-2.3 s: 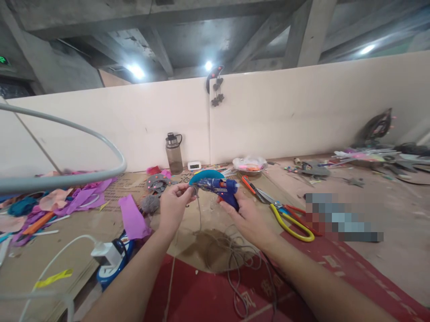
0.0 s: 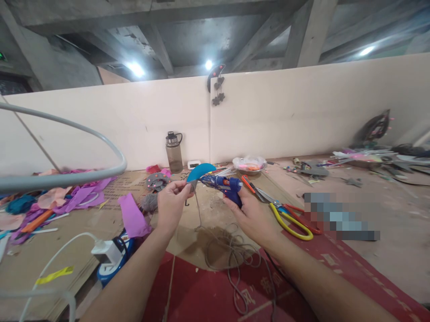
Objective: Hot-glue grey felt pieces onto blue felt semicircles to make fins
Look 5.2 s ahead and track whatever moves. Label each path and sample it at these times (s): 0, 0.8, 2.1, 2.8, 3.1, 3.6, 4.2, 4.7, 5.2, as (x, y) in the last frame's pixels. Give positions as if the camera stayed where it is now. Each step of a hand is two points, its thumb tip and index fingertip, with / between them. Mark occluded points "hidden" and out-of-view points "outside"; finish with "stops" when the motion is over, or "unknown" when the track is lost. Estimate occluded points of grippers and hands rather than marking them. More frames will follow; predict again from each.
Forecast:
blue and grey felt crescent: (199, 172) (200, 173) (205, 177) stops
blue hot glue gun: (228, 185) (228, 194) (241, 201) stops
left hand: (191, 184)/(189, 183) (191, 184)/(189, 182) (194, 184)/(191, 185) (193, 188)/(193, 185) (194, 187)/(195, 186) (194, 187)/(192, 186) (195, 190)/(199, 188) (194, 188)/(196, 186) (194, 187)/(194, 184)
right hand: (227, 197)/(224, 186) (232, 198)/(235, 201) (208, 183)/(206, 187) (208, 184)/(208, 190) (210, 184)/(209, 189) (210, 184)/(209, 189) (207, 186)/(208, 188) stops

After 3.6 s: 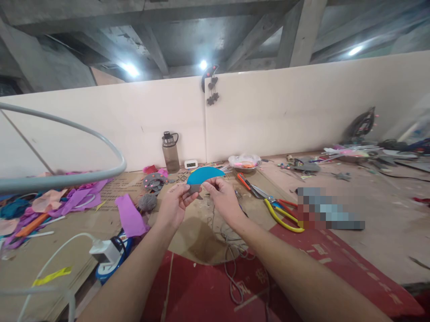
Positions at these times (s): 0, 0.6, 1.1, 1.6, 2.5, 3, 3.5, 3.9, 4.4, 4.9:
blue and grey felt crescent: (202, 176) (203, 175) (203, 175) (204, 176) (201, 187) (192, 195) (191, 195) (196, 196) (196, 190) (181, 185)
left hand: (190, 186)/(188, 185) (191, 189)/(195, 186) (190, 187)/(191, 184) (190, 185)/(189, 182) (195, 189)/(198, 175) (190, 185)/(191, 187) (190, 185)/(188, 186) (198, 188)/(196, 185) (204, 191)/(201, 192) (188, 184)/(185, 186)
right hand: (205, 182)/(204, 187) (202, 184)/(204, 186) (202, 186)/(202, 188) (201, 187)/(201, 187) (205, 192)/(210, 193) (200, 193)/(203, 196) (198, 194)/(197, 200) (201, 190)/(204, 196) (203, 188)/(205, 193) (198, 198)/(194, 205)

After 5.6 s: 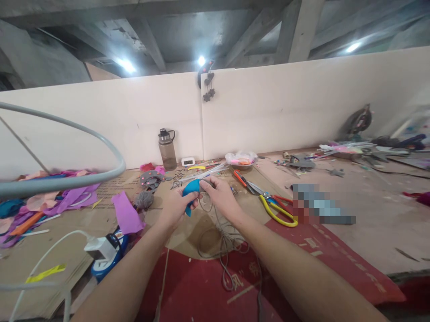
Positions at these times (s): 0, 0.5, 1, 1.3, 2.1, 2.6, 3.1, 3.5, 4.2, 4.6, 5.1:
blue and grey felt crescent: (192, 188) (191, 186) (173, 185) (171, 185) (196, 191) (198, 190) (199, 191) (196, 188) (182, 183) (178, 182) (177, 182)
blue hot glue gun: (226, 195) (226, 195) (226, 195) (226, 195) hidden hidden hidden hidden (224, 189) (232, 170) (217, 178)
left hand: (200, 193)/(199, 195) (198, 193)/(197, 193) (179, 185)/(178, 186) (177, 184)/(174, 186) (202, 197)/(200, 198) (205, 198)/(203, 201) (206, 198)/(203, 201) (201, 194)/(197, 197) (189, 188)/(185, 188) (188, 185)/(181, 187) (188, 186)/(180, 188)
right hand: (201, 181)/(201, 188) (199, 186)/(202, 189) (231, 173)/(229, 174) (241, 180)/(239, 182) (204, 188)/(205, 192) (207, 191)/(208, 192) (207, 191)/(209, 192) (215, 178)/(213, 184) (225, 194)/(227, 193) (228, 183)/(226, 173) (216, 193)/(215, 187)

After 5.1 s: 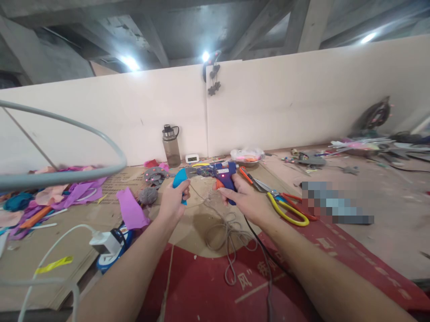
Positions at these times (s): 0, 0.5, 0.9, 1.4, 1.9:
blue hot glue gun: (224, 173) (223, 174) (222, 175) (220, 176) (216, 178)
right hand: (221, 189)/(221, 182) (220, 190)/(217, 180) (220, 189)/(218, 180) (220, 189)/(216, 176) (219, 191)/(212, 178)

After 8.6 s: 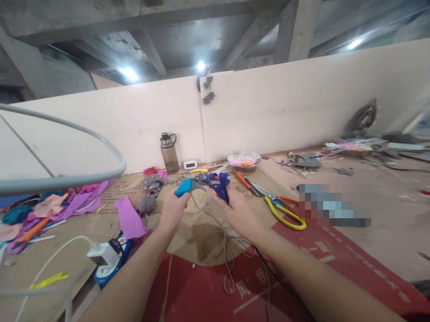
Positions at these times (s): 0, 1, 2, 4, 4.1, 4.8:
blue and grey felt crescent: (185, 186) (186, 185) (196, 192) (202, 194) stops
blue hot glue gun: (219, 183) (234, 204) (234, 204) (234, 204) (234, 204) hidden
grey string: (230, 247) (227, 255) (230, 245) stops
left hand: (190, 195)/(185, 197) (191, 192)/(188, 194) (200, 202)/(198, 203) (208, 200)/(200, 205) stops
right hand: (218, 196)/(213, 185) (193, 201)/(194, 197) (205, 186)/(203, 188) (209, 184)/(210, 188) (209, 185)/(212, 189) (208, 190)/(208, 188)

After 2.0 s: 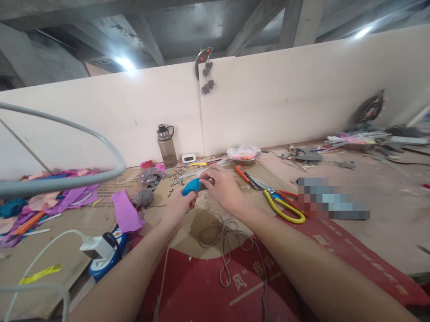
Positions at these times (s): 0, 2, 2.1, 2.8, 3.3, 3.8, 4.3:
left hand: (197, 196)/(195, 197) (205, 193)/(196, 199) (206, 194)/(197, 199) (202, 193)/(194, 197) (196, 187)/(191, 192) (201, 193)/(197, 181) (177, 174)/(185, 180)
right hand: (202, 180)/(200, 181) (206, 178)/(207, 182) (206, 178)/(210, 183) (204, 183)/(205, 181) (199, 181)/(201, 183) (200, 179)/(204, 183) (201, 178)/(205, 183)

